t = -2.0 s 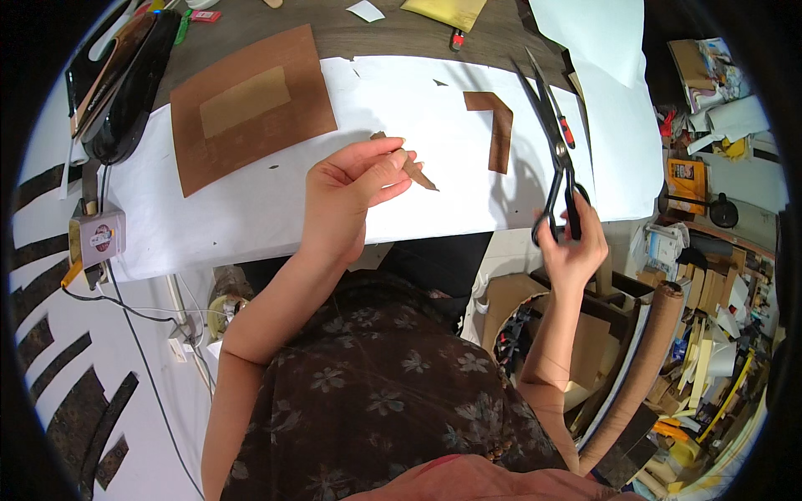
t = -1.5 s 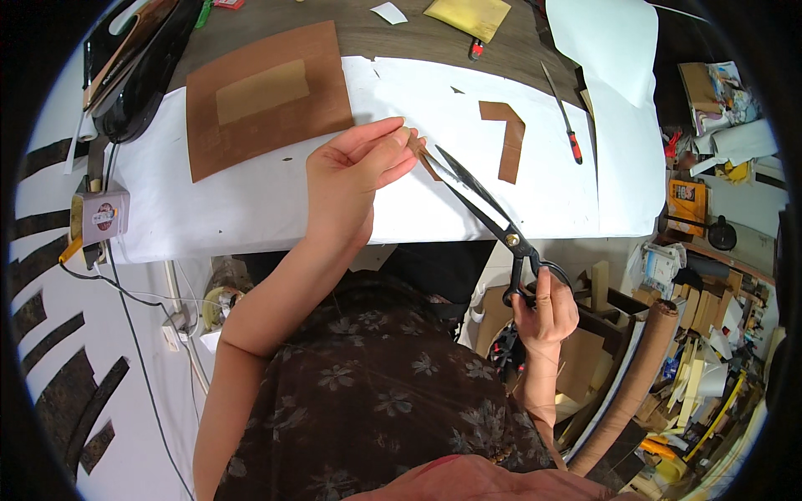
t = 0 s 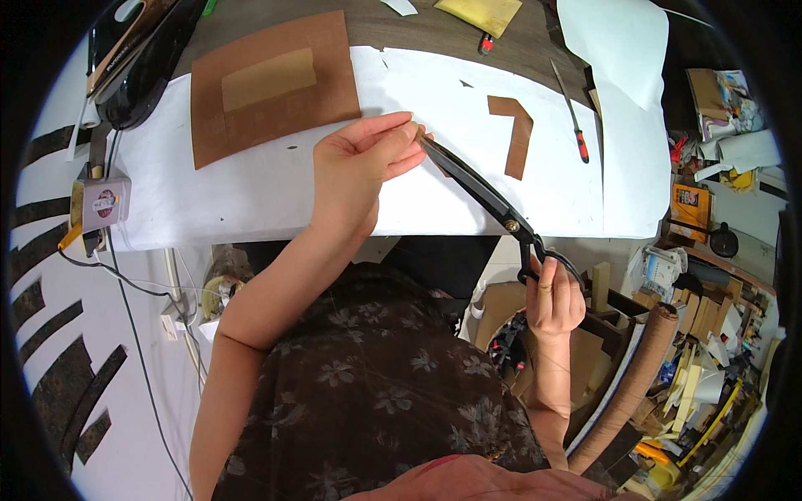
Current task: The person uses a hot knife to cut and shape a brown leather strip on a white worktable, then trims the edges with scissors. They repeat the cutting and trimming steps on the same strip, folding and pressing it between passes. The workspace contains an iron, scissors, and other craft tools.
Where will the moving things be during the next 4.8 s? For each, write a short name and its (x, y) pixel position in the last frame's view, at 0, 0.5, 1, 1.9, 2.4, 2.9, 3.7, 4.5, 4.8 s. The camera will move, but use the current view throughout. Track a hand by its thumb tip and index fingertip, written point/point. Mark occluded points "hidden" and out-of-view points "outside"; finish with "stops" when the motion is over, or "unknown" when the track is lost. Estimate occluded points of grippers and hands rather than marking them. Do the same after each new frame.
large black scissors: (513, 224) (517, 223) (541, 215) (564, 164) stops
narrow brown strip: (426, 140) (432, 141) (432, 147) (423, 140) (415, 123) (411, 118) (411, 116) (413, 121) (414, 121)
left hand: (407, 127)/(410, 118) (410, 127)/(413, 117) (413, 127)/(415, 114) (413, 141)/(424, 117) (391, 136)/(413, 111) (395, 167)/(421, 146) (406, 181)/(426, 156) (408, 189)/(430, 158) (407, 204)/(440, 171)
right hand: (538, 262)/(550, 251) (547, 259)/(559, 248) (547, 259)/(567, 242) (423, 178)/(431, 164) (425, 176)/(430, 173) (435, 180)/(438, 170) (438, 196)/(435, 171) (440, 205)/(440, 179) (439, 202)/(443, 180)

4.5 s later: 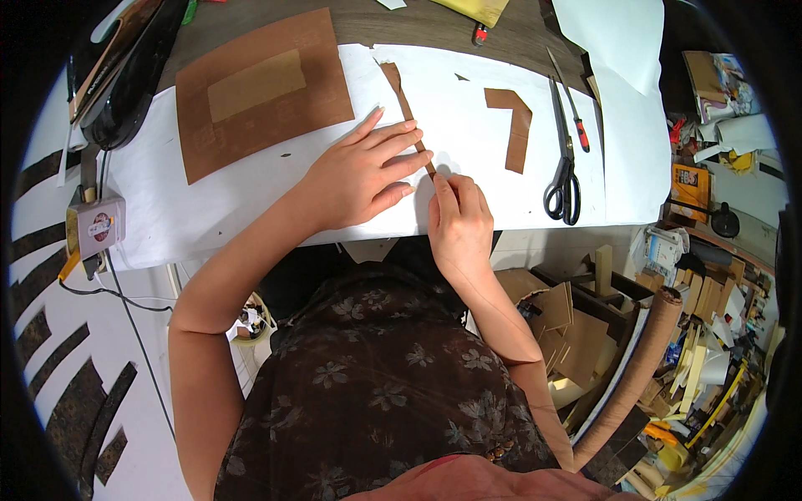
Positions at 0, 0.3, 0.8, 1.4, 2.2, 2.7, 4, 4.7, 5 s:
left hand: (407, 189)/(428, 155) (406, 204)/(438, 169) (408, 208)/(436, 164) (410, 215)/(437, 173) (413, 217)/(437, 172) (410, 217)/(438, 171) (414, 232)/(438, 181) (405, 232)/(436, 180) (404, 229)/(434, 168)
right hand: (440, 202)/(439, 177) (439, 199)/(442, 177) (439, 201)/(443, 178) (443, 199)/(443, 186) (449, 191)/(455, 192) (448, 196)/(451, 186) (444, 224)/(445, 188) (443, 198)/(445, 188) (443, 201)/(444, 188)

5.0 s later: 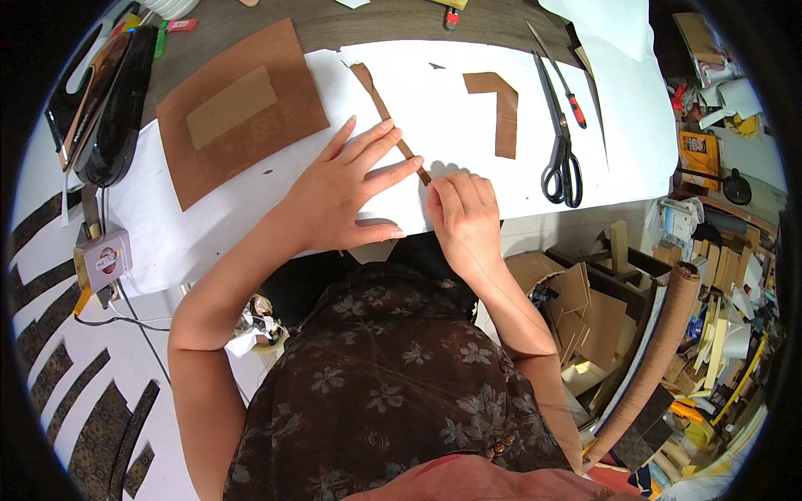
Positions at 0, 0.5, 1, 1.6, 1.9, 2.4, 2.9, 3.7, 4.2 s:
left hand: (397, 229)/(420, 163) (401, 238)/(428, 181) (357, 258)/(397, 205) (361, 247)/(393, 166) stops
right hand: (436, 195)/(434, 183) (436, 200)/(438, 189) (426, 201)/(402, 180) (419, 201)/(394, 177) (411, 216)/(395, 185) (402, 205)/(400, 186) (404, 215)/(404, 190) (401, 211)/(414, 191) (404, 209)/(408, 195)

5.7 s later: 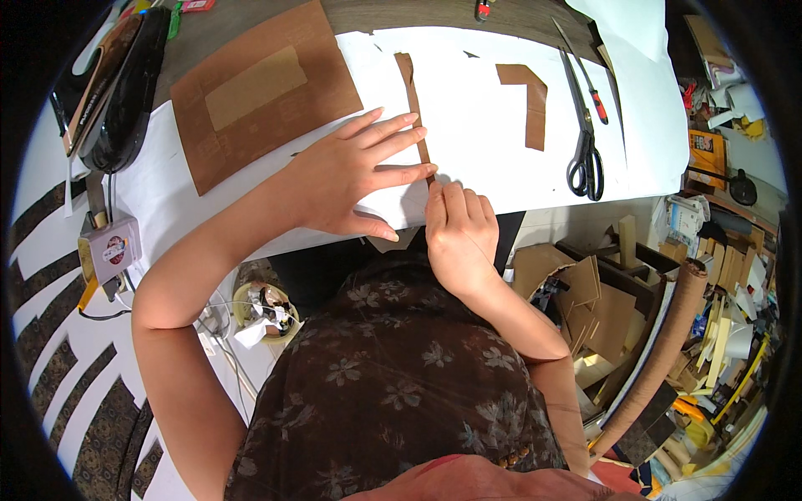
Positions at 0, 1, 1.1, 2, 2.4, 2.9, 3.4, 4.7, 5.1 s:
narrow brown strip: (417, 120) (414, 121) (414, 121) (415, 121) (416, 121) (418, 120) (434, 143) (411, 121) (409, 124)
yellow-handled hot knife (mini iron): (89, 291) (89, 291) (89, 291) (89, 291) (89, 291) (89, 291) (89, 291) (544, 117) (478, 161)
left hand: (388, 234)/(429, 168) (386, 236)/(431, 175) (386, 236)/(432, 175) (387, 236)/(433, 169) (388, 241)/(430, 178) (391, 242)/(434, 182) (411, 240)/(438, 189) (388, 241)/(419, 188) (385, 247)/(417, 192)
right hand: (437, 208)/(437, 187) (444, 217)/(444, 186) (449, 206)/(457, 193) (440, 213)/(440, 186) (429, 214)/(442, 185) (491, 184)/(486, 172) (266, 42)/(259, 35) (573, 129)/(574, 136) (503, 165)/(512, 161)

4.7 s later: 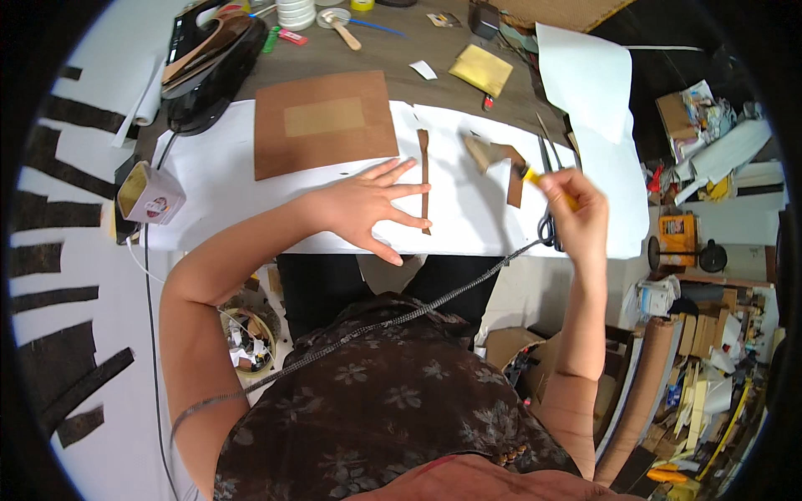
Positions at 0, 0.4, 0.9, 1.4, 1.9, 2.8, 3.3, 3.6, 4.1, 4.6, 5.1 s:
narrow brown strip: (425, 179) (423, 181) (423, 180) (423, 181) (423, 180) (420, 184) (410, 186) (410, 186) (409, 196) (382, 214) (384, 215)
yellow-handled hot knife (mini iron): (520, 170) (471, 212) (467, 211) (466, 217) (464, 222) (458, 223) (468, 206) (447, 209) (441, 201) (394, 221) (387, 222)
left hand: (394, 265)/(424, 228) (391, 268)/(422, 231) (389, 269)/(422, 231) (388, 273)/(418, 231) (385, 273)/(418, 235) (407, 255)/(417, 240) (381, 234)/(378, 212) (339, 223)/(343, 205) (364, 245)/(370, 211) (323, 242)/(321, 227) (324, 238)/(320, 232)
right hand: (539, 176)/(540, 184) (489, 216)/(496, 215) (481, 214)/(491, 215) (482, 222)/(491, 222) (479, 230)/(488, 230) (478, 233)/(488, 228) (485, 210)/(494, 212) (465, 211)/(475, 208) (458, 197)/(469, 188) (415, 219)/(424, 208) (407, 219)/(415, 210)

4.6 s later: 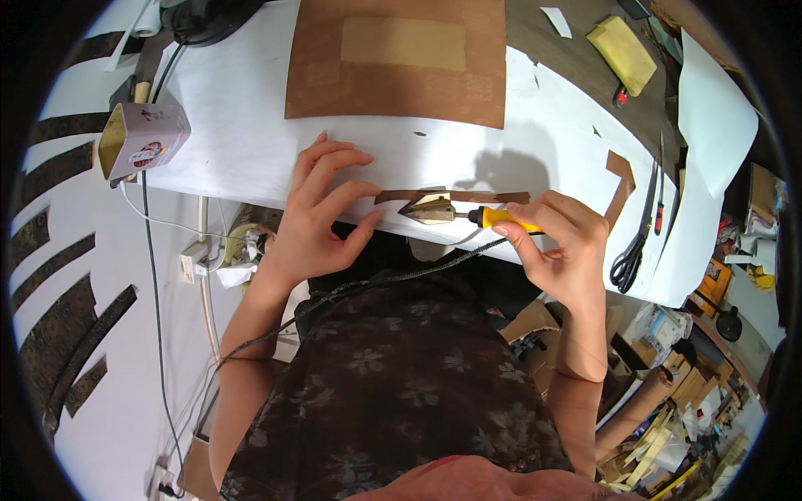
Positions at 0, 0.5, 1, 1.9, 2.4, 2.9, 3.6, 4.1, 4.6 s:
yellow-handled hot knife (mini iron): (471, 215) (462, 216) (462, 216) (460, 220) (457, 221) (454, 222) (456, 224) (454, 224) (448, 224)
left hand: (370, 210)/(371, 195) (372, 204)/(369, 200) (372, 202)/(367, 199) (372, 202)/(365, 200) (372, 203)/(364, 201) (363, 202)/(362, 190) (371, 202)/(362, 198) (370, 202)/(362, 200) (359, 196)/(361, 187)
right hand: (499, 223)/(513, 213) (490, 222)/(502, 213) (491, 224)/(501, 217) (487, 232)/(501, 225) (485, 236)/(499, 232) (482, 237)/(495, 233) (484, 239)/(500, 237) (482, 240)/(497, 237) (475, 243)/(490, 238)

